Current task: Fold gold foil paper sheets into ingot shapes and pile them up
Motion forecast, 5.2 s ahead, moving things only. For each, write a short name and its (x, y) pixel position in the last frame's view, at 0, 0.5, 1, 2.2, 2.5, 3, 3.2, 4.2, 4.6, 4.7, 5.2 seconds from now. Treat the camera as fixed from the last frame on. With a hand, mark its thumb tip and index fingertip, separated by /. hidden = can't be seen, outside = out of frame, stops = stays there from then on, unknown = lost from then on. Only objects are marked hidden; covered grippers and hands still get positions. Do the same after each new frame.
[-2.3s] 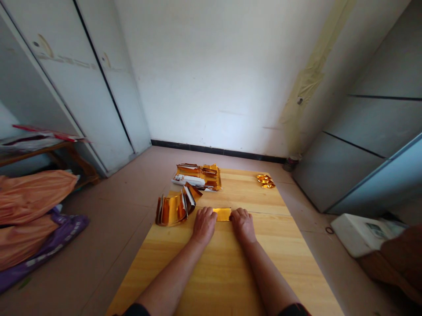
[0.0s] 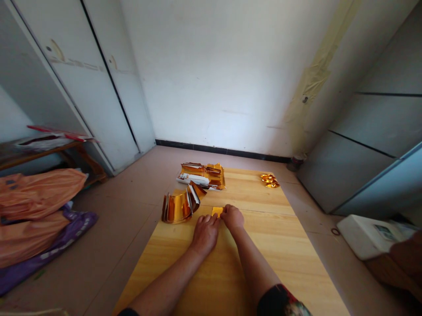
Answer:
gold foil paper sheet: (220, 212) (225, 214) (224, 216) (223, 220) (223, 220) (225, 222) (223, 219) (223, 223) (222, 225) (222, 227) (220, 223)
left hand: (215, 226)/(221, 221) (214, 226)/(219, 222) (215, 225)/(221, 221) (215, 225)/(222, 223) (215, 226)/(220, 228) (217, 230)/(220, 231) (215, 227)/(218, 228) (204, 230)/(214, 226) (207, 229)/(216, 229) (208, 230)/(216, 230) (215, 228)/(213, 233)
right hand: (225, 215)/(223, 214) (237, 215)/(236, 205) (234, 217)/(230, 213) (232, 215)/(230, 216) (233, 217)/(230, 217) (235, 220)/(231, 218) (233, 221)/(231, 218) (235, 227)/(230, 228) (234, 231)/(230, 231) (234, 231)/(230, 231) (224, 231)/(221, 232)

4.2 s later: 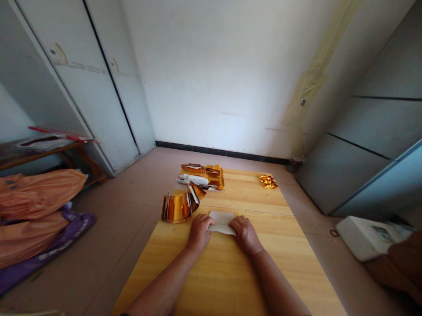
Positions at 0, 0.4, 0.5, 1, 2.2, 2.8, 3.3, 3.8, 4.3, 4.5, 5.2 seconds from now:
left hand: (204, 230)/(213, 227) (206, 229)/(215, 229) (208, 230)/(215, 230) (214, 228)/(212, 234) (217, 232)/(224, 227) (218, 232)/(224, 227) (215, 232)/(220, 231) (217, 231)/(223, 225) (215, 233)/(223, 225) (218, 237)/(223, 225) (218, 236)/(221, 229)
right hand: (234, 228)/(229, 228) (233, 231)/(229, 232) (233, 231)/(229, 232) (223, 231)/(221, 232) (230, 221)/(230, 216) (230, 219)/(227, 215) (225, 231)/(222, 226) (225, 230)/(223, 225) (237, 228)/(237, 229) (235, 231)/(235, 227) (230, 235)/(227, 232)

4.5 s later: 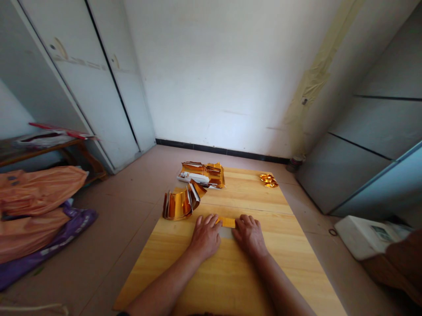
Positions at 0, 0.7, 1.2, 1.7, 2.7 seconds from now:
left hand: (218, 234)/(223, 222) (218, 234)/(221, 226) (215, 233)/(219, 230) (223, 232)/(220, 231) (222, 235)/(228, 234)
right hand: (235, 229)/(235, 225) (230, 232)/(227, 229) (236, 235)/(230, 233) (236, 235)/(233, 234) (232, 229)/(230, 231)

